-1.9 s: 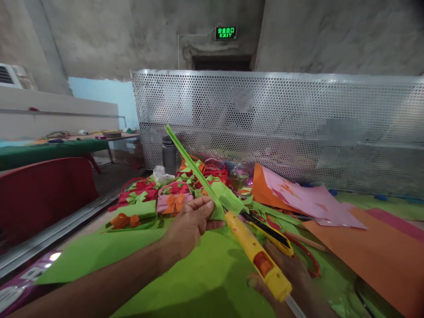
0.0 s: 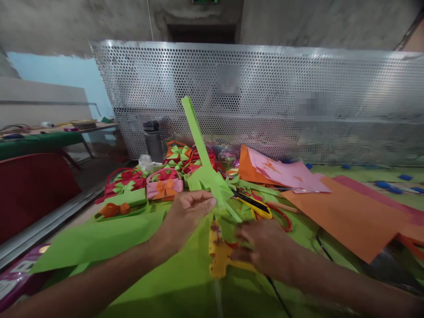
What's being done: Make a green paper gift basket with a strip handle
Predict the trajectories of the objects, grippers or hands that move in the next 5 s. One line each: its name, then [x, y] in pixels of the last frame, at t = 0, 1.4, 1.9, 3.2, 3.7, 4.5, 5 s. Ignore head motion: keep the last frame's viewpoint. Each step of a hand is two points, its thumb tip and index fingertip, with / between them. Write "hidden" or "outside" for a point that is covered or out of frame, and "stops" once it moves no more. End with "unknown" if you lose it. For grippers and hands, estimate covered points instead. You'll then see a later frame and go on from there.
green paper basket piece with strip handle: [213, 185] [224, 196] [227, 193] [224, 192] [225, 192] [224, 196] [224, 197]
left hand: [217, 201]/[219, 206] [226, 215]/[227, 216] [219, 209]/[215, 194] [218, 206]/[217, 193] [219, 208]/[218, 194] [228, 214]/[228, 214] [230, 213]/[227, 215]
right hand: [235, 251]/[243, 249] [241, 214]/[240, 224] [251, 199]/[246, 201] [251, 209]/[244, 212] [249, 209]/[241, 210] [244, 205]/[240, 213] [240, 205]/[233, 204]

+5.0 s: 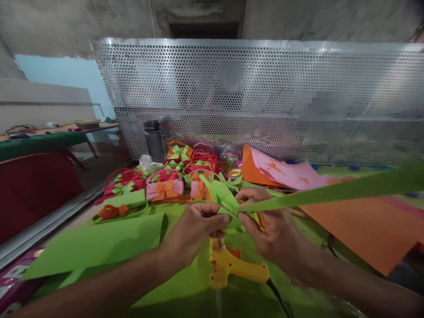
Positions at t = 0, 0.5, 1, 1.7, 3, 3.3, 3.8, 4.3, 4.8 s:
green paper basket piece with strip handle: [226, 201] [226, 202] [225, 197] [220, 193] stops
left hand: [232, 218]/[229, 221] [233, 217]/[231, 220] [234, 213]/[229, 217] [232, 210]/[227, 218] [225, 212]/[227, 218] [226, 214]/[225, 218] [224, 212]/[225, 225] [223, 216]/[224, 222] [224, 216]/[222, 227]
right hand: [243, 211]/[236, 209] [242, 210]/[235, 213] [241, 205]/[240, 215] [241, 210]/[229, 197] [236, 214]/[236, 222] [236, 214]/[237, 219] [238, 215]/[233, 218] [235, 214]/[227, 213] [235, 213]/[226, 206]

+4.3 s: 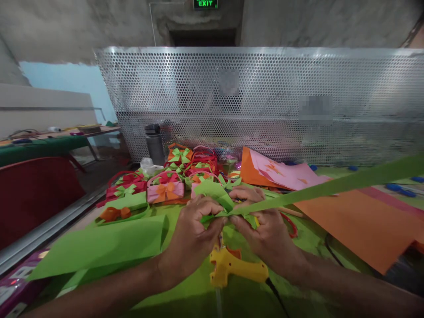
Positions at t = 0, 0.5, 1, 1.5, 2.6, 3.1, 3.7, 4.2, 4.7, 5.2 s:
green paper basket piece with strip handle: [219, 197] [220, 197] [220, 197] [221, 198] [226, 211] [221, 204] [221, 196] [220, 195] [218, 196] [219, 198]
left hand: [222, 216]/[223, 222] [223, 216]/[222, 226] [225, 216]/[219, 230] [223, 212]/[219, 230] [230, 212]/[223, 232] [228, 209]/[221, 230] [227, 213]/[219, 232] [227, 217]/[217, 237] [228, 219]/[218, 241] [224, 221]/[220, 241]
right hand: [234, 214]/[226, 213] [234, 213]/[225, 206] [235, 216]/[226, 209] [237, 211]/[231, 211] [242, 213]/[234, 210] [241, 221]/[226, 206] [239, 209]/[236, 209] [238, 214]/[235, 218] [238, 215]/[238, 226] [236, 214]/[238, 226]

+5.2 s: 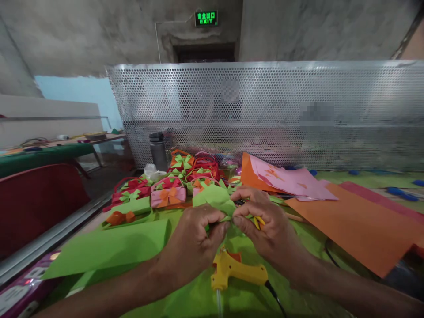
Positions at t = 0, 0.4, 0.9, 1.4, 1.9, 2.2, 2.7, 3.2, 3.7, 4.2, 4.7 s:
green paper basket piece with strip handle: [219, 201] [222, 211] [228, 219] [218, 200] [215, 192] [215, 193] [215, 193] [217, 193] [223, 192] [221, 195] [219, 199]
left hand: [223, 222]/[220, 241] [222, 224]/[212, 237] [226, 229]/[206, 233] [220, 194]/[215, 201] [212, 185]/[212, 181] [212, 187]/[212, 178] [213, 186]/[213, 185] [212, 188]/[213, 183] [191, 168]/[194, 182] [199, 178]/[199, 180] [202, 182]/[199, 182]
right hand: [234, 216]/[236, 227] [238, 212]/[239, 222] [240, 207]/[240, 216] [245, 193]/[245, 187] [229, 208]/[240, 224] [229, 212]/[234, 225] [230, 218]/[233, 230] [229, 211]/[233, 229] [237, 202]/[241, 217] [236, 207]/[242, 220] [238, 206]/[243, 220]

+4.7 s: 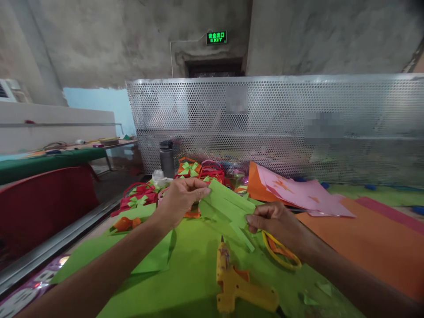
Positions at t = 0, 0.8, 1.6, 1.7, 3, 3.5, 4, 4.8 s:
green paper basket piece with strip handle: [227, 209] [224, 214] [237, 235] [236, 237] [227, 218] [221, 224] [223, 227] [232, 225]
left hand: [211, 191]/[208, 191] [214, 196]/[202, 203] [232, 216]/[216, 226] [231, 216]/[217, 226] [219, 198]/[216, 204] [217, 203]/[215, 208] [220, 207]/[220, 212] [214, 191]/[218, 192]
right hand: [247, 218]/[252, 233] [246, 222]/[247, 224] [236, 236]/[246, 233] [231, 232]/[251, 227] [240, 222]/[244, 224] [255, 217]/[246, 195] [251, 227]/[245, 216] [267, 240]/[247, 236]

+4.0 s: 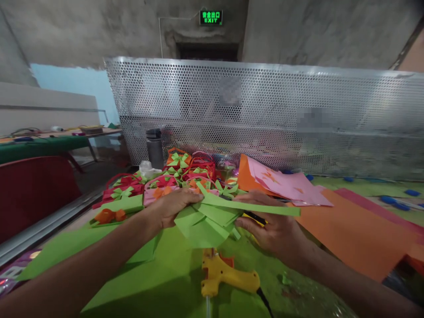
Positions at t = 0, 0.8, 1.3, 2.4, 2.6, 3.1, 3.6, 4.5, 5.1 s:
green paper basket piece with strip handle: [209, 218] [217, 216] [214, 219] [213, 231] [214, 232] [215, 232] [216, 232] [216, 235] [215, 238]
left hand: [208, 199]/[208, 204] [202, 182]/[205, 183] [202, 195]/[214, 184] [205, 205]/[215, 197] [206, 206]/[217, 197] [206, 206]/[215, 200] [209, 207]/[216, 201] stops
right hand: [236, 217]/[231, 207] [251, 230]/[231, 227] [251, 235]/[234, 231] [243, 259]/[229, 247] [237, 256]/[229, 249] [244, 257]/[232, 244] [245, 248]/[230, 246] [249, 260]/[231, 254] [247, 255]/[228, 247]

